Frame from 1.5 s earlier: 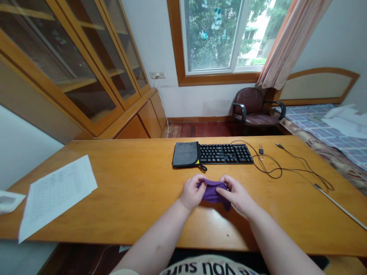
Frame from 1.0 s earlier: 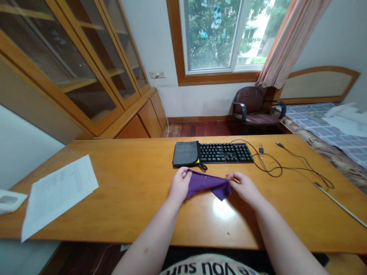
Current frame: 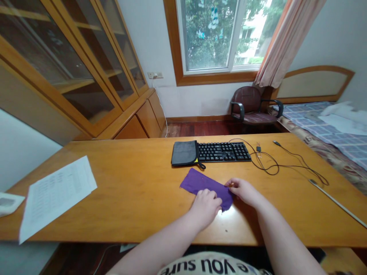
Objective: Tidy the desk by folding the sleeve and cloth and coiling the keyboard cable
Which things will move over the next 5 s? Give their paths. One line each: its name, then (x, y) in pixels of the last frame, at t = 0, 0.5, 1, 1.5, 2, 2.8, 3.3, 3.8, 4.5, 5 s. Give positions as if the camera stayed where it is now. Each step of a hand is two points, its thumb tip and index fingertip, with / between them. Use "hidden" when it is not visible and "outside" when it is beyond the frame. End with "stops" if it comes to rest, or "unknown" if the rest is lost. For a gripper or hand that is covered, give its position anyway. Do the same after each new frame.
purple cloth: (205, 187) (213, 195) (208, 194) (206, 192) (205, 190) (207, 188) (207, 187) (207, 186) (208, 185) (209, 192)
left hand: (222, 210)/(218, 206) (210, 210)/(214, 214) (198, 192)/(197, 190) (193, 189)/(195, 183) (191, 183)/(193, 177) (210, 201)/(207, 183) (210, 204)/(213, 201) (198, 186)/(194, 178) (197, 184)/(202, 179) (200, 201)/(203, 199)
right hand: (230, 190)/(226, 189) (236, 212)/(230, 210) (211, 182)/(210, 184) (210, 177)/(209, 179) (210, 177)/(210, 178) (215, 176)/(212, 174) (217, 180)/(211, 180) (214, 178)/(212, 172) (216, 181)/(209, 171) (221, 196)/(216, 196)

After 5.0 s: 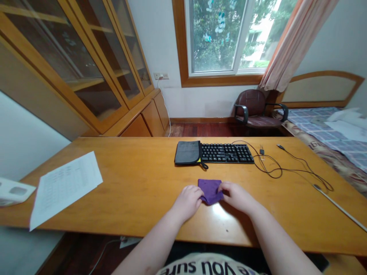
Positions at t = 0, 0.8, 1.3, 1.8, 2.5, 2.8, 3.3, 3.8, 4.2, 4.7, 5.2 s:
purple cloth: (210, 192) (210, 187) (213, 187) (213, 186) (215, 190) (213, 186) (214, 186) (215, 186) (215, 188) (197, 160) (187, 148)
left hand: (201, 200)/(205, 198) (198, 183)/(200, 179) (214, 203)/(213, 185) (214, 205)/(211, 185) (210, 189)/(210, 186) (210, 187)/(212, 181) (213, 188)/(215, 178) (213, 186)/(214, 182) (211, 182)/(211, 179) (193, 160)/(196, 158) (189, 151)/(189, 145)
right hand: (223, 197)/(218, 196) (220, 184)/(221, 187) (220, 183)/(221, 186) (218, 186)/(217, 188) (220, 187)/(219, 180) (220, 183)/(220, 176) (218, 187)/(216, 176) (219, 185)/(218, 182) (218, 186)/(217, 181) (222, 180)/(221, 176) (223, 181)/(221, 177)

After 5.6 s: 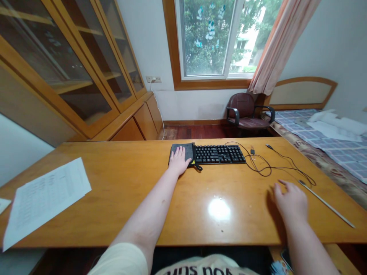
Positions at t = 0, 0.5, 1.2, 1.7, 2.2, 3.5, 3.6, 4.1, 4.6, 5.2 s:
long thin cleaning brush: (326, 202) (321, 200) (316, 197) (316, 196) (239, 161) (185, 153) (185, 153) (185, 156) stops
small black keycap puller: (252, 151) (252, 151) (252, 151) (252, 151) (252, 151) (252, 151) (252, 151) (252, 151) (252, 151) (189, 151)
left hand: (190, 159)/(184, 148) (177, 164)/(171, 156) (181, 149)/(179, 147) (180, 148)/(175, 143) (178, 165)/(170, 158) stops

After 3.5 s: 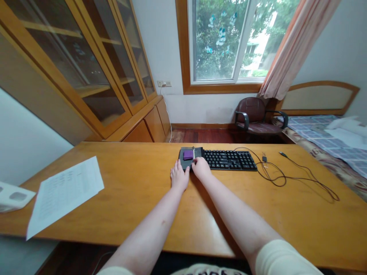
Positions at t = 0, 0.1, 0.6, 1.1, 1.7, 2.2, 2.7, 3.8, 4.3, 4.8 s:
small black keycap puller: (264, 158) (264, 158) (264, 158) (264, 158) (199, 155) stops
black USB keyboard cable: (286, 177) (286, 177) (286, 177) (286, 177) (286, 177) (286, 177) (291, 188) (335, 205) (301, 190) (286, 198)
left hand: (187, 167)/(179, 160) (187, 167)/(179, 160) (187, 167)/(179, 160) (187, 167)/(179, 160) (187, 167)/(179, 161) (187, 167)/(179, 160) (187, 167)/(179, 161) (192, 170)/(191, 162) (249, 198)/(278, 221) (256, 223)/(254, 198)
right hand: (194, 163)/(193, 162) (193, 164)/(193, 162) (252, 156)/(251, 156) (270, 165)/(271, 168) (201, 160)/(200, 163) (239, 159)/(242, 155) (281, 189)/(281, 191) outside (288, 195)/(286, 195) (246, 207)/(241, 208)

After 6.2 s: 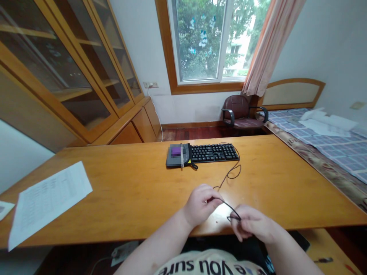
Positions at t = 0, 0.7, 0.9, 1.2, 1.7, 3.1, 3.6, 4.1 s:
black keyboard: (209, 153) (209, 153) (209, 153) (209, 153) (209, 153) (200, 173) stops
black USB keyboard cable: (231, 205) (241, 212) (270, 180) (237, 186) (239, 206) (246, 193) (269, 180) (289, 169)
left hand: (224, 202)/(223, 206) (219, 191)/(218, 194) (232, 206)/(229, 208) (236, 196)/(235, 196) (232, 198)/(236, 201) (243, 214)/(245, 214) (235, 204)/(235, 189) (233, 202)/(235, 189)
right hand: (246, 224)/(243, 240) (265, 236)/(263, 251) (294, 179)/(279, 182) (235, 189)/(238, 201) (241, 221)/(249, 230) (241, 198)/(244, 209) unknown

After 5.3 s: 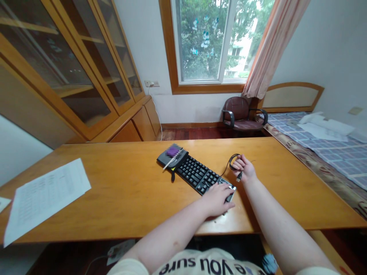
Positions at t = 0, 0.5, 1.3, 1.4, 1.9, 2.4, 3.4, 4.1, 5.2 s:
black USB keyboard cable: (236, 163) (230, 164) (228, 165) (228, 165) (227, 168) (226, 167) (224, 167) (225, 168) (223, 166)
left hand: (235, 205)/(235, 190) (228, 164)/(231, 164) (224, 166)/(224, 163) (225, 167)/(224, 164) (224, 168)/(227, 167) (220, 166)/(219, 163) (218, 167)/(222, 165) (221, 169)/(218, 166) (219, 167)/(216, 166)
right hand: (240, 155)/(240, 158) (234, 155)/(234, 160) (230, 160)/(228, 162) (230, 160)/(227, 162) (227, 162)/(226, 167) (227, 161)/(224, 165) (233, 172)/(230, 169) (226, 167)/(227, 167) (224, 167)/(227, 165)

